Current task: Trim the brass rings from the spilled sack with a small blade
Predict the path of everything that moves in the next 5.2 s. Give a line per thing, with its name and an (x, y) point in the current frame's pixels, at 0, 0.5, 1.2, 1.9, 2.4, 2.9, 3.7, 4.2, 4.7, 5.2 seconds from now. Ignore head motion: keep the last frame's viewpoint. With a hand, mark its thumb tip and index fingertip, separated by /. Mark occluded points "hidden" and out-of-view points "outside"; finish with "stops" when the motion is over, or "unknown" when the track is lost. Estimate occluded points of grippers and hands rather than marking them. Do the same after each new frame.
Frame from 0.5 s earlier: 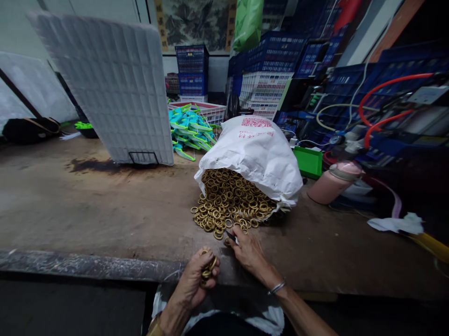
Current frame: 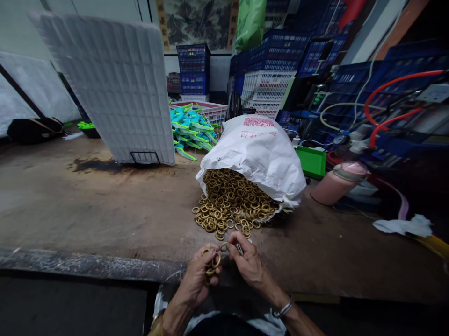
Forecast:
small trimming blade: (239, 248) (234, 252) (233, 251) (236, 244) (234, 235) (235, 237) (235, 249) (231, 252) (234, 244) (222, 260)
handful of brass rings: (212, 262) (212, 264) (213, 268) (217, 302) (199, 309) hidden hidden hidden hidden hidden
brass ring: (224, 247) (219, 255) (221, 252) (227, 283) hidden hidden hidden hidden hidden hidden
left hand: (218, 249)/(217, 250) (217, 250)/(216, 256) (218, 250)/(219, 261) (225, 279)/(223, 290) (203, 294)/(200, 296) (208, 296)/(209, 287) (223, 254)/(220, 259) (220, 258)/(222, 264) (218, 253)/(217, 263) (217, 254)/(214, 264)
right hand: (229, 244)/(228, 247) (220, 250)/(223, 254) (229, 253)/(223, 253) (244, 251)/(234, 244) (232, 239)/(233, 234) (237, 241)/(234, 237) (222, 252)/(225, 255) (220, 248)/(223, 257) (224, 244)/(224, 254) (230, 267)/(219, 260)

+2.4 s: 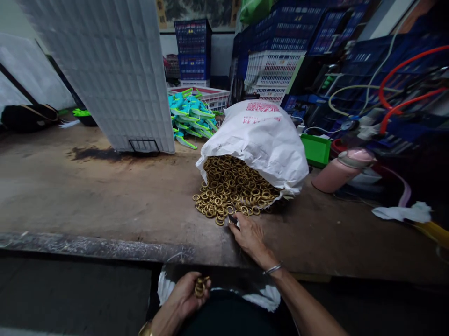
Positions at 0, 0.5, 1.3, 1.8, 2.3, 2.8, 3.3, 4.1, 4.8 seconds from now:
small trimming blade: (234, 221) (235, 223) (235, 234) (231, 237) (234, 229) (222, 244) (241, 224) (237, 227) (231, 235)
brass ring: hidden hidden (237, 223) (237, 223) (237, 223) (237, 223) hidden hidden (216, 238)
left hand: (204, 274)/(201, 276) (209, 276)/(210, 268) (223, 238)/(220, 243) (220, 242)/(222, 248) (219, 237)/(217, 246) (217, 238)/(214, 247) (216, 242)/(216, 248) (213, 233)/(213, 237) (214, 232)/(210, 240)
right hand: (232, 225)/(233, 221) (237, 227)/(234, 223) (222, 237)/(225, 239) (220, 233)/(223, 241) (224, 229)/(223, 238) (230, 250)/(219, 244) (241, 226)/(239, 224) (234, 227)/(232, 230) (220, 232)/(222, 238)

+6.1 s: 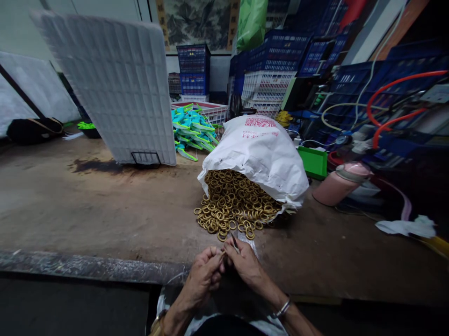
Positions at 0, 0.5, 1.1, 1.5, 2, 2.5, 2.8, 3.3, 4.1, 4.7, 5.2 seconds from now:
small trimming blade: (235, 245) (226, 260) (254, 233) (251, 236) (239, 245) (233, 245) (232, 250) (235, 246) (227, 258) (247, 237) (243, 239)
brass ring: hidden hidden hidden (245, 240) (228, 248) (221, 256) (218, 252) (223, 254) (221, 253) (217, 255) hidden
left hand: (223, 253)/(220, 263) (221, 252)/(218, 258) (221, 254)/(224, 264) (218, 253)/(221, 261) (219, 249)/(219, 243) (220, 256)/(229, 255) (220, 254)/(226, 257) (226, 254)/(224, 265) (222, 250)/(219, 263) (215, 249)/(220, 262) (216, 255)/(218, 252)
right hand: (225, 242)/(225, 253) (234, 265)/(223, 259) (251, 234)/(253, 230) (252, 238)/(250, 236) (230, 245)/(230, 248) (222, 254)/(225, 255) (221, 246)/(223, 254) (225, 247)/(228, 255) (235, 268)/(222, 259) (245, 238)/(246, 235) (242, 242)/(240, 240)

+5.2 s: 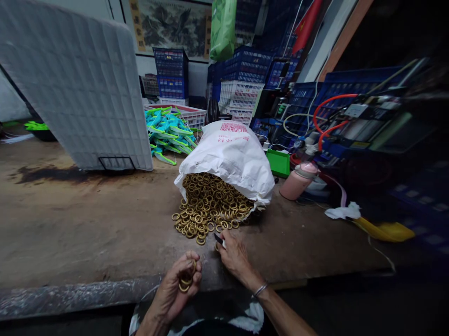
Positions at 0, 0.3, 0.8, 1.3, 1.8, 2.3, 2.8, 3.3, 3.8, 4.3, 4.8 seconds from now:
small trimming blade: (220, 240) (219, 239) (216, 240) (214, 244) (207, 259) (206, 256) (205, 261) (200, 241) (213, 235) (225, 230) (222, 234)
brass ring: (218, 246) (208, 248) (203, 251) (198, 253) (194, 254) (194, 254) (193, 257) hidden hidden hidden hidden
left hand: (193, 260)/(195, 257) (197, 251)/(195, 256) (206, 255)/(206, 255) (203, 255)/(201, 267) (200, 252)/(198, 261) (198, 253)/(198, 263) (197, 255)/(196, 267) (191, 257)/(195, 264) (193, 250)/(191, 256) (207, 243)/(209, 235) (204, 246)/(209, 248)
right hand: (220, 243)/(218, 240) (211, 241)/(210, 245) (203, 242)/(207, 247) (201, 248)/(205, 255) (213, 265)/(204, 263) (215, 263)/(204, 258) (214, 262)/(205, 259) (201, 244)/(202, 233) (212, 237)/(210, 236) (212, 236)/(216, 232) (210, 234)/(213, 239)

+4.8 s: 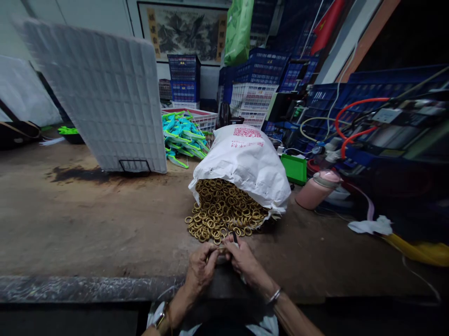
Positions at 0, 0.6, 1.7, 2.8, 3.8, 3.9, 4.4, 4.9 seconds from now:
small trimming blade: (236, 241) (226, 252) (224, 252) (235, 251) (225, 257) (223, 260) (232, 253) (235, 255)
brass ring: (221, 250) hidden (215, 257) (217, 264) hidden hidden hidden hidden
left hand: (218, 252)/(223, 254) (219, 261)/(221, 266) (217, 256)/(217, 269) (214, 272)/(214, 284) (211, 254)/(210, 258) (214, 255)/(213, 263) (223, 260)/(223, 270) (224, 262)/(221, 271)
right hand: (224, 240)/(226, 245) (219, 253)/(220, 261) (215, 251)/(217, 261) (238, 259)/(231, 255) (220, 256)/(216, 257) (218, 259)/(214, 261) (222, 253)/(221, 265) (225, 255)/(224, 265)

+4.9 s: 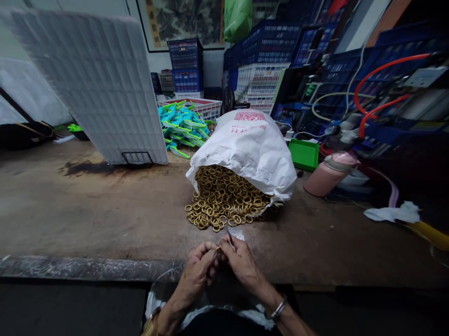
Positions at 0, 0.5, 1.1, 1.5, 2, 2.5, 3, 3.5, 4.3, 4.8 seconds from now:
small trimming blade: (232, 242) (222, 253) (222, 253) (228, 226) (224, 221) (232, 228) (227, 246) (229, 243) (227, 235) (225, 224)
brass ring: (217, 249) (216, 247) (214, 250) (211, 300) hidden hidden hidden hidden hidden hidden
brass ring: hidden hidden hidden hidden hidden (225, 227) (214, 249) (216, 247) (217, 254) (206, 249)
left hand: (219, 247)/(217, 256) (214, 245)/(212, 252) (216, 249)/(211, 260) (215, 296)/(208, 308) (208, 290)/(210, 278) (216, 286)/(217, 296) (212, 243)/(210, 255) (216, 246)/(215, 254) (214, 251)/(214, 259) (203, 244)/(206, 247)
right hand: (221, 241)/(220, 251) (229, 263)/(218, 257) (231, 262)/(219, 255) (231, 230)/(227, 225) (226, 224)/(224, 223) (228, 229)/(225, 228) (218, 241)/(217, 247) (221, 238)/(221, 249) (233, 239)/(227, 235) (227, 229)/(226, 225)

